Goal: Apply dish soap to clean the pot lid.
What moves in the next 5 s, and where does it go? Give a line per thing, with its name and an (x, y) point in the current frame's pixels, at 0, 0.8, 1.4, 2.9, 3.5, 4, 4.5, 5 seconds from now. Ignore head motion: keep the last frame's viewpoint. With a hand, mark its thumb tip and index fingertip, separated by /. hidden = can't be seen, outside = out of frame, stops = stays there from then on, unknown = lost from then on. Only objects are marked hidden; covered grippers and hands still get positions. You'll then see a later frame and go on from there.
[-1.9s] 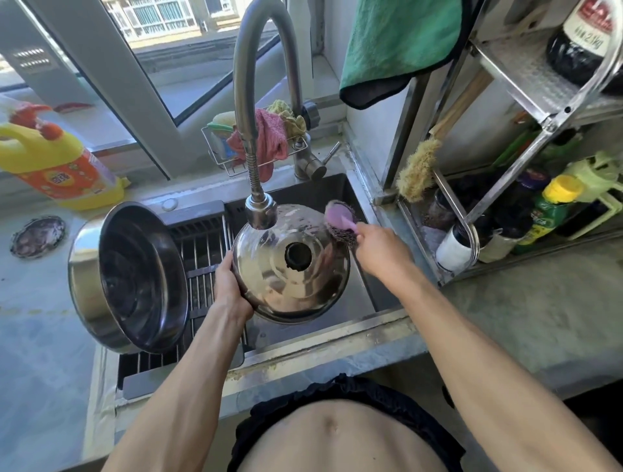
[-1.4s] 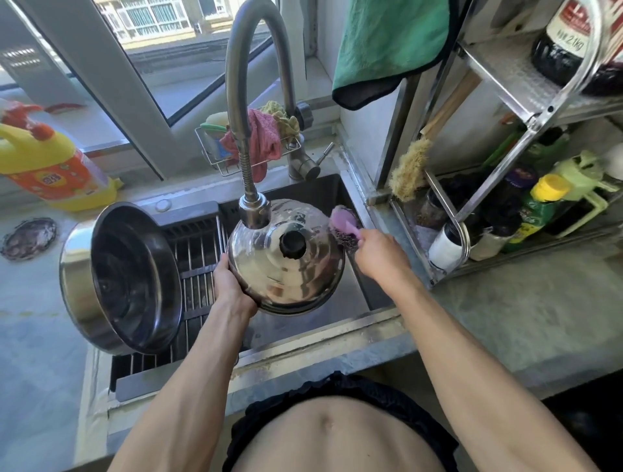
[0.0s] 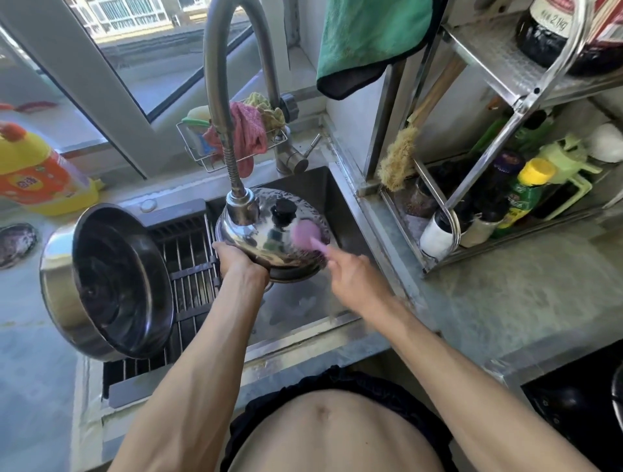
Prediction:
steel pot lid with black knob: (275, 235) (274, 239) (260, 221) (288, 265) (277, 259) (278, 257) (268, 244) (270, 240)
pink-handled steel wool scrubber: (314, 241) (308, 252) (323, 252) (305, 213) (298, 212) (302, 215) (274, 257) (258, 243)
left hand: (221, 233)/(251, 234) (221, 235)/(255, 239) (213, 248)/(244, 242) (248, 231)/(258, 246) (224, 219)/(260, 239) (240, 228)/(249, 254) (234, 251)/(241, 249) (221, 244)/(249, 243)
right hand: (330, 260)/(312, 236) (327, 269)/(308, 243) (338, 272)/(323, 246) (325, 222)/(307, 209) (311, 222)/(300, 214) (316, 224)/(305, 215) (298, 265)/(280, 251) (283, 253)/(267, 242)

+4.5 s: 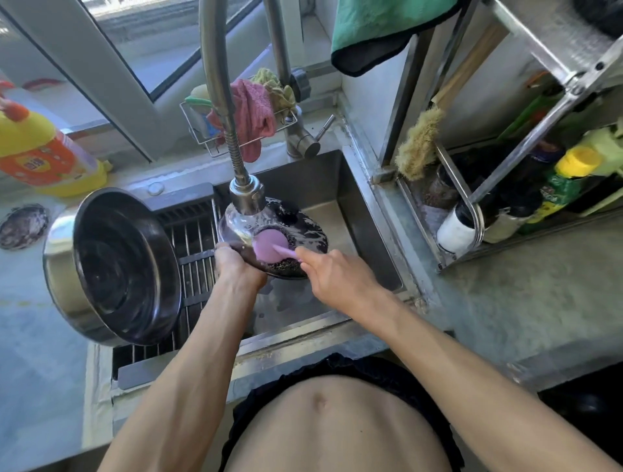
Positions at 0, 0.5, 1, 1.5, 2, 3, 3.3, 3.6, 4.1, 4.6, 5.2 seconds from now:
steel pot lid with black knob: (275, 234) (277, 229) (287, 244) (278, 240) (284, 251) (274, 242) (278, 242) (272, 237) (290, 247) (285, 246) (271, 235)
pink-handled steel wool scrubber: (280, 249) (264, 234) (311, 198) (281, 240) (294, 216) (309, 213) (317, 207) (312, 209) (303, 198) (331, 235) (328, 197)
left hand: (240, 240)/(248, 237) (227, 232)/(256, 232) (230, 231)/(252, 228) (229, 236)/(250, 241) (238, 236)/(255, 250) (226, 229)/(243, 241) (226, 225)/(241, 238) (222, 235)/(241, 234) (246, 221)/(259, 231) (238, 247)/(260, 240) (213, 221)/(235, 226)
right hand: (305, 259)/(286, 243) (289, 245)/(273, 232) (334, 206)/(330, 207) (305, 251)/(296, 241) (313, 226)/(302, 217) (329, 225)/(318, 216) (332, 218)/(326, 218) (328, 219)/(321, 217) (326, 208)/(313, 200) (351, 249)/(344, 243) (346, 210)/(336, 204)

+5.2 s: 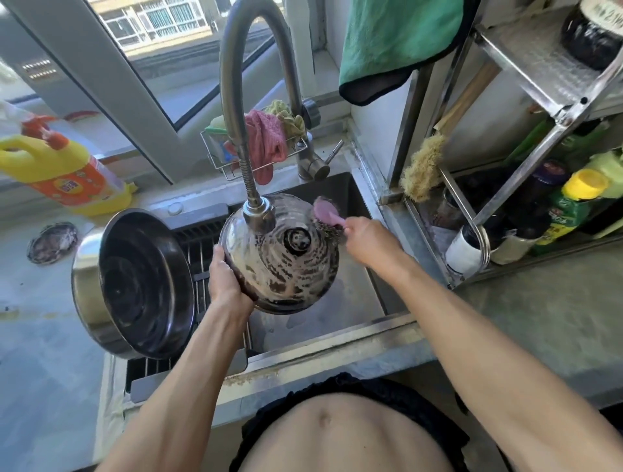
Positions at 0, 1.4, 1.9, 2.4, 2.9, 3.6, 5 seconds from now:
steel pot lid with black knob: (279, 254) (297, 268) (278, 257) (277, 246) (281, 241) (291, 248) (302, 282)
pink-handled steel wool scrubber: (334, 218) (322, 212) (343, 220) (349, 239) (340, 244) (326, 250) (324, 247)
left hand: (225, 240)/(245, 245) (248, 243)/(262, 256) (227, 249)/(243, 245) (238, 254)/(257, 250) (239, 253)/(268, 242) (241, 250)/(274, 246) (281, 255)/(292, 270)
right hand: (352, 230)/(342, 224) (342, 222)/(333, 225) (359, 229)/(352, 238) (360, 257)/(351, 255) (350, 263)/(340, 240) (349, 267)/(334, 240) (345, 259)/(337, 255)

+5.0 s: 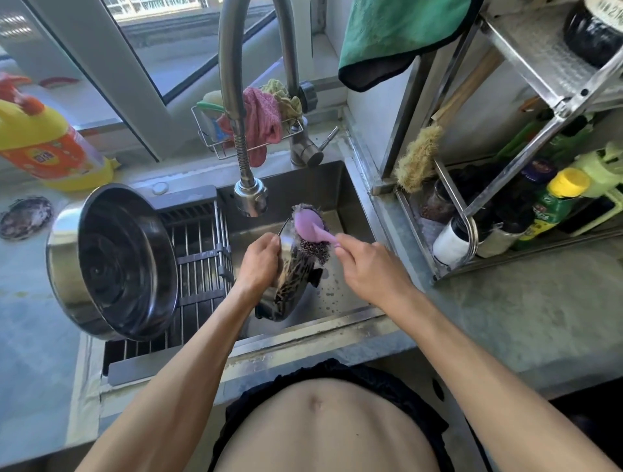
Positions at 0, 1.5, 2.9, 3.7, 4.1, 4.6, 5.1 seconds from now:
steel pot lid with black knob: (294, 268) (282, 251) (306, 258) (305, 258) (298, 254) (297, 264) (288, 264)
pink-handled steel wool scrubber: (318, 233) (307, 221) (366, 214) (326, 219) (349, 217) (331, 220) (303, 229)
left hand: (274, 240)/(284, 255) (271, 221)/(261, 251) (247, 236)/(264, 248) (287, 221)/(295, 243) (260, 217)/(261, 247) (260, 230)/(263, 248) (268, 219)/(262, 247)
right hand: (339, 245)/(331, 241) (332, 232)/(321, 226) (356, 227)/(357, 223) (351, 230)/(338, 218) (368, 225)/(363, 227) (351, 234)/(340, 231) (327, 239)/(311, 226)

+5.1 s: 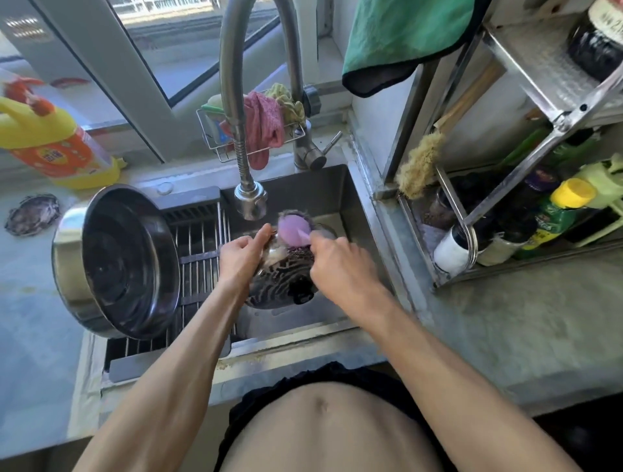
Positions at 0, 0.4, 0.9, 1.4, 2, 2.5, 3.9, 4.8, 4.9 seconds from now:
steel pot lid with black knob: (287, 268) (299, 262) (296, 258) (308, 268) (305, 247) (290, 260) (303, 271) (289, 257) (285, 260)
pink-handled steel wool scrubber: (302, 234) (309, 225) (350, 206) (339, 208) (350, 208) (335, 219) (340, 213) (345, 226) (319, 224)
left hand: (268, 223)/(261, 250) (265, 232)/(281, 245) (258, 231)/(270, 238) (291, 233)/(292, 246) (280, 218)/(281, 237) (259, 234)/(260, 242) (274, 230)/(282, 241) (265, 230)/(252, 253) (261, 230)/(247, 251)
right hand: (325, 245)/(310, 231) (333, 228)/(321, 216) (358, 219)/(358, 232) (328, 230)/(338, 225) (370, 214)/(359, 213) (354, 238)/(345, 236) (341, 230)/(343, 230) (358, 237)/(344, 228) (340, 234)/(324, 228)

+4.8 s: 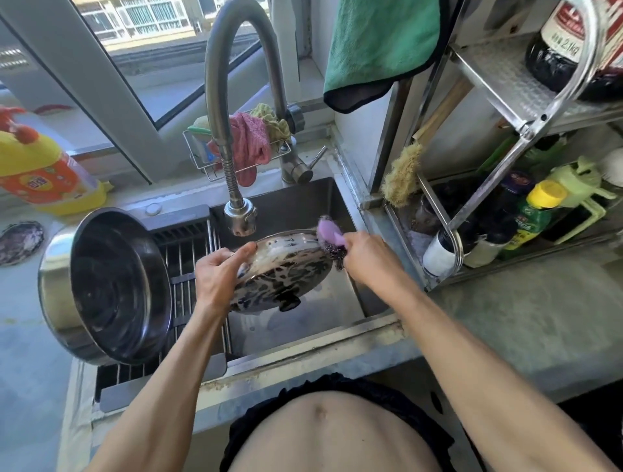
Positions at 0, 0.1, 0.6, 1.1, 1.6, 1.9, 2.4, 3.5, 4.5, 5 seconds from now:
steel pot lid with black knob: (281, 272) (277, 275) (277, 273) (291, 275) (284, 278) (281, 279) (283, 280) (294, 269) (295, 269) (308, 261)
pink-handled steel wool scrubber: (335, 237) (309, 237) (328, 236) (338, 217) (300, 234) (303, 233) (337, 239) (328, 221) (364, 221) (380, 233)
left hand: (256, 246)/(243, 269) (252, 246)/(239, 268) (232, 247)/(243, 251) (235, 255)/(255, 259) (272, 246)/(272, 268) (259, 252)/(260, 268) (241, 254)/(254, 261) (252, 242)/(262, 242) (258, 247)/(269, 244) (273, 232)/(281, 235)
right hand: (348, 247)/(333, 240) (330, 246)/(315, 241) (343, 244)/(331, 251) (334, 232)/(337, 233) (317, 239)/(301, 233) (330, 248)/(305, 231) (350, 247)/(337, 249) (346, 236)/(328, 219) (371, 234)/(369, 248) (383, 250)/(393, 246)

